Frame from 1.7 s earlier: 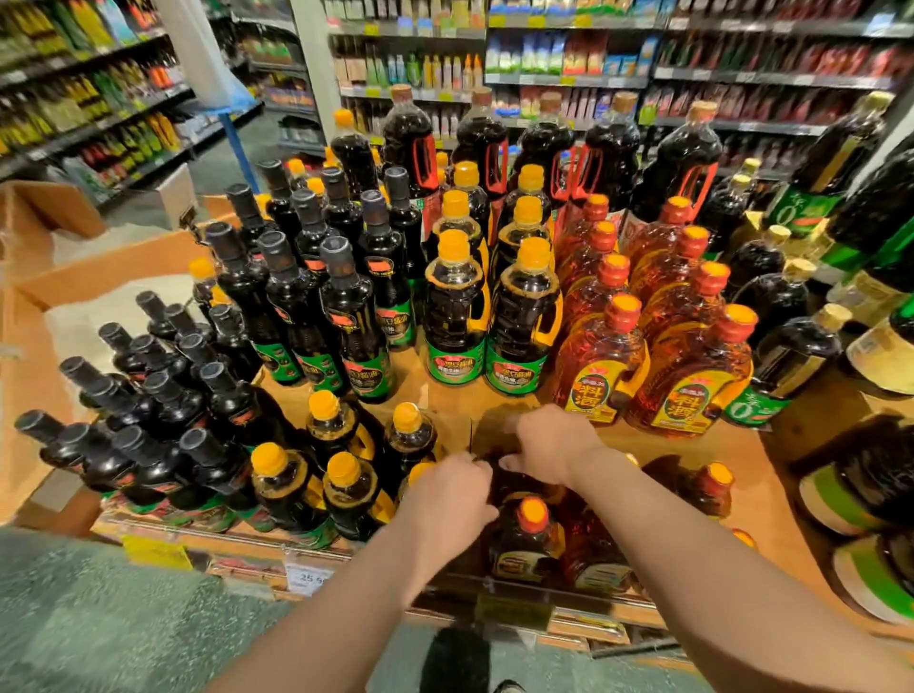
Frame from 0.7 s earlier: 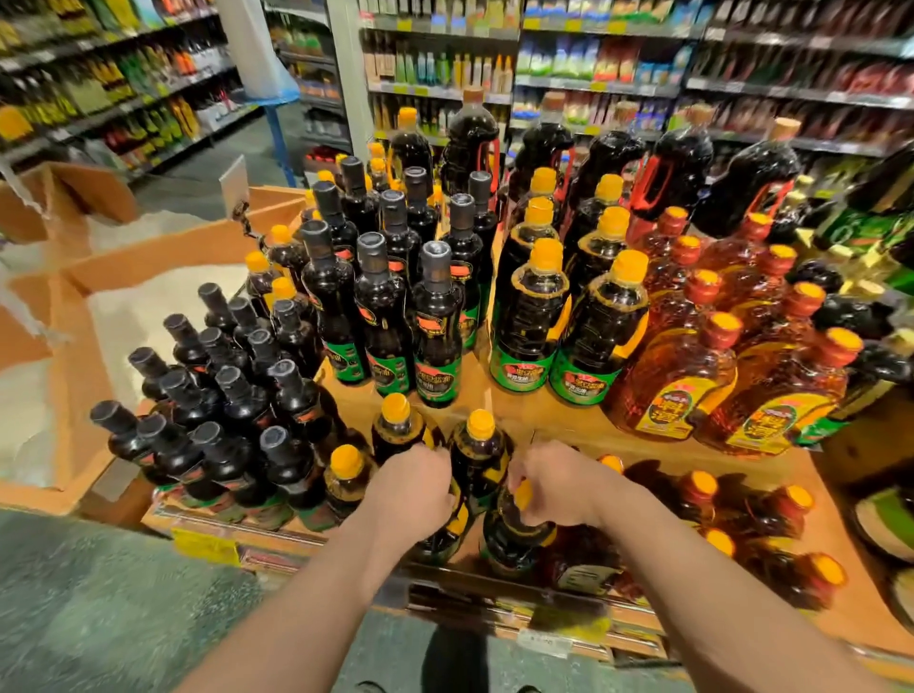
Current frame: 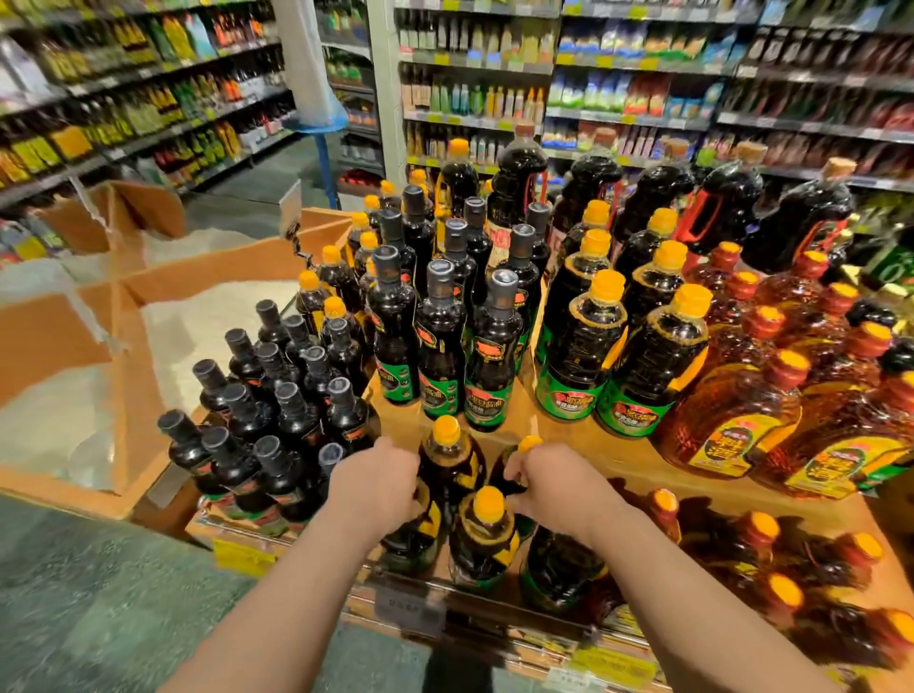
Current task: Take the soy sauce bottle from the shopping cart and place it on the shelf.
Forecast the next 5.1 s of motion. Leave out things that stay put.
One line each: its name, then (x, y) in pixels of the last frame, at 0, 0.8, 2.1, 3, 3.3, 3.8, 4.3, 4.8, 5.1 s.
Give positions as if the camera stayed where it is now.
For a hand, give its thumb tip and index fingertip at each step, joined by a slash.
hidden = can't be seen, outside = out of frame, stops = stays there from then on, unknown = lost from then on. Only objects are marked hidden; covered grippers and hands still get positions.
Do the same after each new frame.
yellow-capped soy sauce jug: (514, 472) (536, 491) (527, 486) stops
yellow-capped soy sauce jug: (583, 351) (583, 351) (580, 361) (572, 375) (573, 381) stops
yellow-capped soy sauce jug: (656, 367) (656, 367) (653, 372) (655, 383) (656, 391) stops
yellow-capped soy sauce jug: (581, 270) (581, 270) (581, 270) (581, 270) (581, 270) (581, 270) (581, 293) (580, 298) (587, 303)
yellow-capped soy sauce jug: (654, 283) (654, 283) (654, 283) (654, 283) (654, 283) (654, 283) (658, 295) (652, 307) (654, 311)
left hand: (421, 495)/(412, 465) (458, 445)/(441, 428) (657, 279)/(618, 269) (630, 314)/(600, 288) (629, 321)/(603, 295) (637, 322)/(616, 290) (610, 242)/(593, 229) (619, 261)/(594, 255) (608, 262)/(596, 263)
right hand: (507, 486)/(506, 463) (530, 470)/(545, 448) (693, 301)/(698, 274) (690, 321)/(681, 298) (692, 330)/(682, 309) (682, 335)/(676, 304) (678, 239)/(683, 217) (655, 269)/(671, 262) (670, 280)/(674, 271)

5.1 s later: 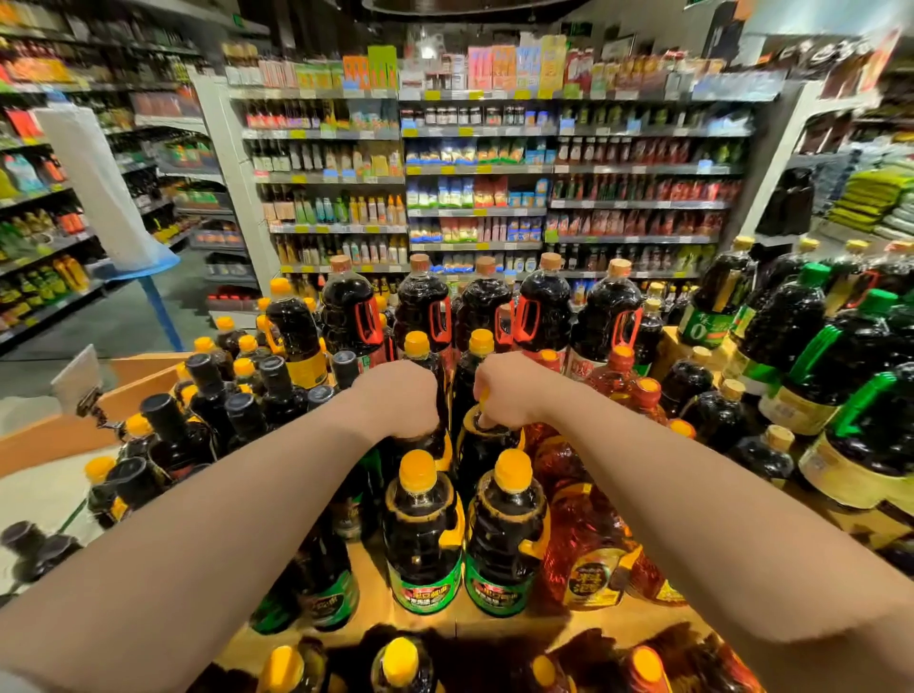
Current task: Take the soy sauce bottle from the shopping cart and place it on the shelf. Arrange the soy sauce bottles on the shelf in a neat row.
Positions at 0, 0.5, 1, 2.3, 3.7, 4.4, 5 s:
yellow-capped soy sauce jug: (420, 354) (420, 354) (421, 375) (426, 389) hidden hidden hidden
yellow-capped soy sauce jug: (476, 361) (476, 361) (479, 374) (486, 389) hidden hidden hidden
left hand: (422, 407)/(409, 412) (441, 418)/(423, 398) (415, 333)/(410, 319) (435, 370)/(424, 357) (581, 413)/(573, 418) outside outside
right hand: (487, 413)/(494, 398) (486, 422)/(496, 408) (475, 346)/(485, 320) (473, 369)/(488, 358) (593, 428)/(605, 442) outside outside

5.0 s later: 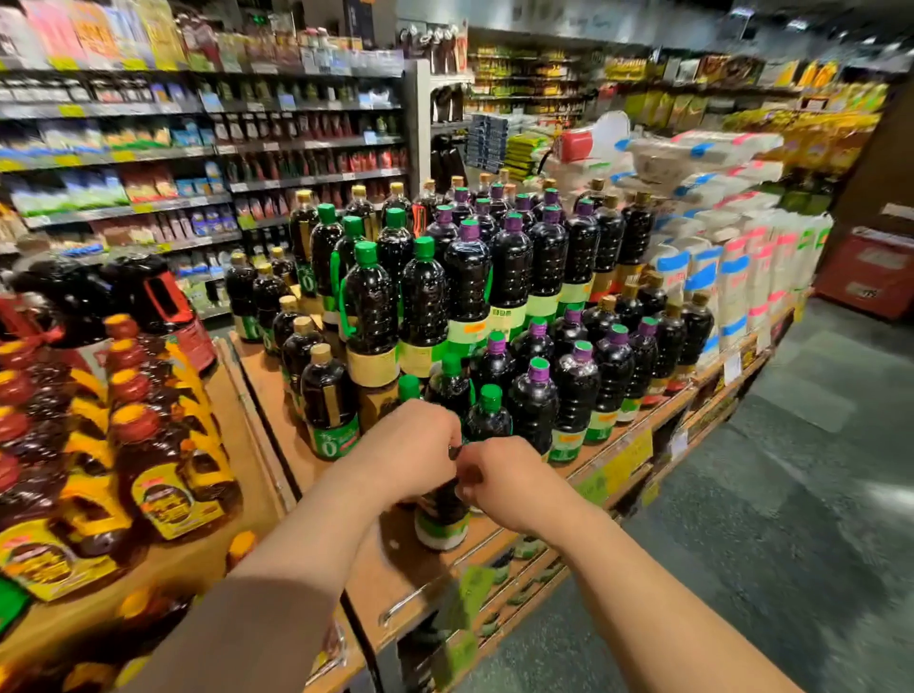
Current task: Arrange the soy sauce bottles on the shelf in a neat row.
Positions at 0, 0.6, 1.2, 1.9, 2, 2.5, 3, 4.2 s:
purple-capped soy sauce bottle: (533, 410) (533, 410) (526, 438) (531, 437) (531, 438) (527, 442) (530, 438) (541, 445)
purple-capped soy sauce bottle: (573, 400) (573, 400) (569, 411) (567, 416) (565, 418) (560, 427) (557, 430) hidden
green-capped soy sauce bottle: hidden hidden (488, 418) (488, 418) (488, 418) (488, 418) (488, 418) (506, 437)
left hand: (446, 447)/(460, 441) (528, 368)/(528, 369) (554, 369)/(529, 363) (547, 361)/(530, 360) (546, 361)/(529, 361) (548, 366)/(521, 365) (549, 366)/(537, 374) (480, 405)/(449, 396)
right hand: (463, 476)/(454, 470) (547, 376)/(538, 381) (575, 350)/(564, 349) (588, 358)/(590, 355) (589, 356)/(593, 356) (574, 367)/(575, 350) (585, 364)/(575, 355) (504, 388)/(489, 379)

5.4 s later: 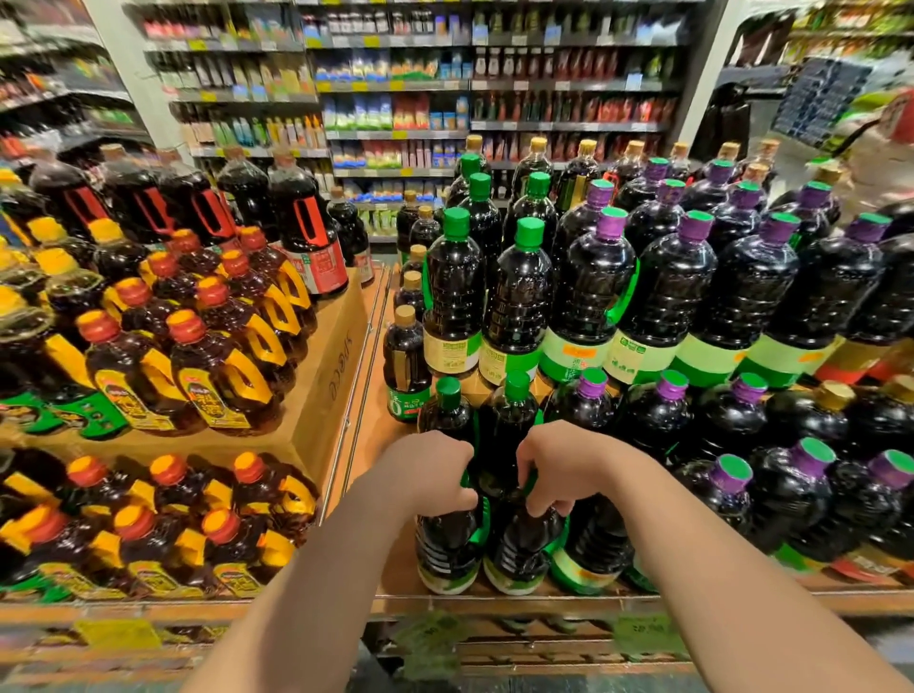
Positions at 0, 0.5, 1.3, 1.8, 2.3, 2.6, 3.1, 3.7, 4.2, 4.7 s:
green-capped soy sauce bottle: (447, 410) (451, 435) (451, 458) (445, 460) (445, 437) stops
green-capped soy sauce bottle: (513, 414) (507, 436) (510, 448) (518, 463) (521, 441) stops
purple-capped soy sauce bottle: (583, 404) (583, 404) (583, 404) (583, 404) (583, 404) (583, 404) (594, 430) (605, 439) (604, 435) (600, 426)
purple-capped soy sauce bottle: (656, 414) (656, 414) (656, 414) (656, 414) (656, 414) (656, 414) (662, 436) (687, 440) (680, 419) (680, 419)
purple-capped soy sauce bottle: (787, 512) (787, 512) (787, 512) (787, 512) (787, 512) (787, 512) (787, 512) (787, 512) (787, 512) (810, 516)
purple-capped soy sauce bottle: (850, 494) (850, 494) (850, 494) (850, 494) (850, 494) (850, 494) (850, 494) (850, 494) (850, 494) (820, 521)
left hand: (474, 488)/(454, 469) (468, 413)/(434, 396) (472, 422)/(457, 399) (468, 418)/(452, 396) (499, 398)/(454, 390) (615, 375)/(582, 358) (611, 387)/(577, 377) (619, 402)/(593, 402) (633, 395)/(595, 385) (869, 459)/(814, 431)
right hand: (536, 503)/(523, 485) (511, 422)/(520, 416) (503, 400)/(512, 377) (509, 436)/(506, 418) (538, 387)/(537, 365) (681, 371)/(681, 350) (650, 400)/(660, 381) (684, 417)/(672, 393) (694, 408)/(681, 359) (881, 439)/(877, 434)

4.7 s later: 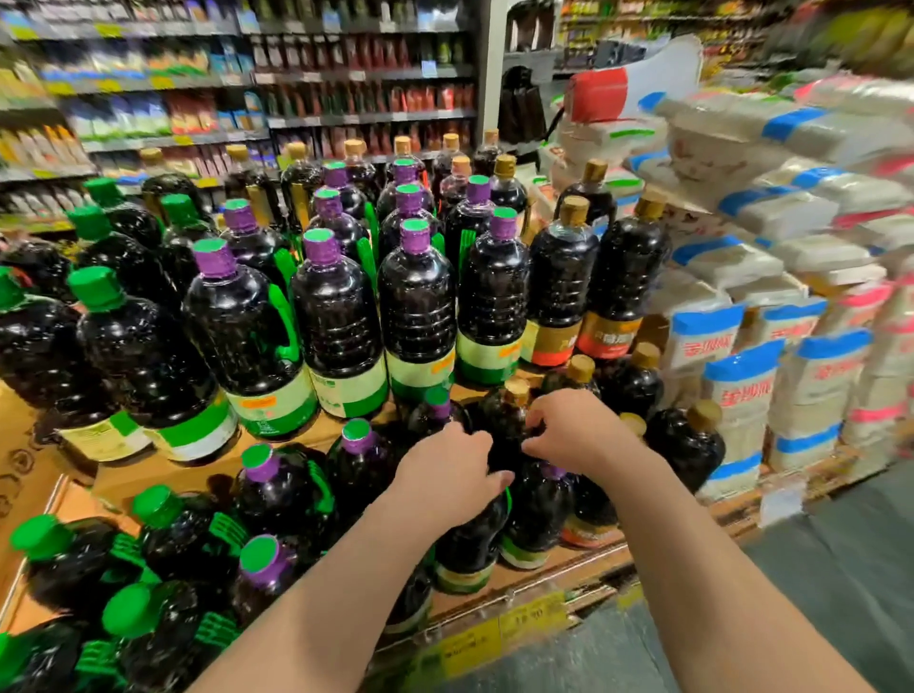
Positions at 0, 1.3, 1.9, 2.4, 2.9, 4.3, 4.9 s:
purple-capped soy sauce bottle: (470, 540) (501, 545) (507, 517) (507, 517) (507, 517) (507, 517) hidden
purple-capped soy sauce bottle: (433, 417) (433, 417) (454, 452) (444, 450) (446, 454) (430, 439) (430, 439)
gold-capped soy sauce bottle: (504, 414) (504, 414) (514, 429) (517, 432) (530, 436) (549, 418) hidden
gold-capped soy sauce bottle: (596, 500) (596, 500) (596, 500) (596, 500) (596, 500) (625, 497) (613, 488)
gold-capped soy sauce bottle: (683, 446) (683, 446) (683, 446) (683, 446) hidden (679, 476) (674, 468)
gold-capped soy sauce bottle: (571, 379) (571, 379) (571, 379) (571, 379) (571, 379) (571, 379) (591, 405)
left hand: (512, 466)/(482, 440) (500, 471)/(476, 484) (473, 392)/(453, 378) (460, 396)/(433, 393) (463, 409)/(444, 409) (661, 426)/(624, 434) (617, 346)/(594, 347)
right hand: (530, 438)/(536, 429) (547, 485)/(551, 462) (523, 386)/(518, 367) (501, 406)/(517, 394) (517, 414)/(524, 403) (682, 419)/(717, 414) (661, 374)/(690, 371)

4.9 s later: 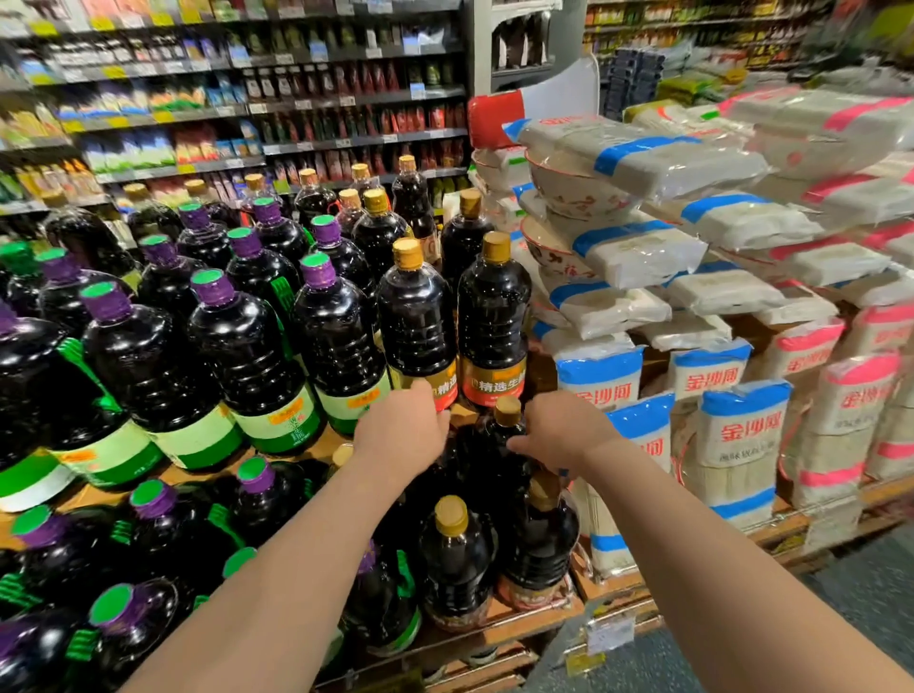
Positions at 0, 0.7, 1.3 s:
left hand: (450, 404)/(422, 406) (451, 429)/(437, 425) (453, 433)/(435, 422)
right hand: (506, 436)/(538, 434) (481, 418)/(504, 409) (483, 416)/(507, 408)

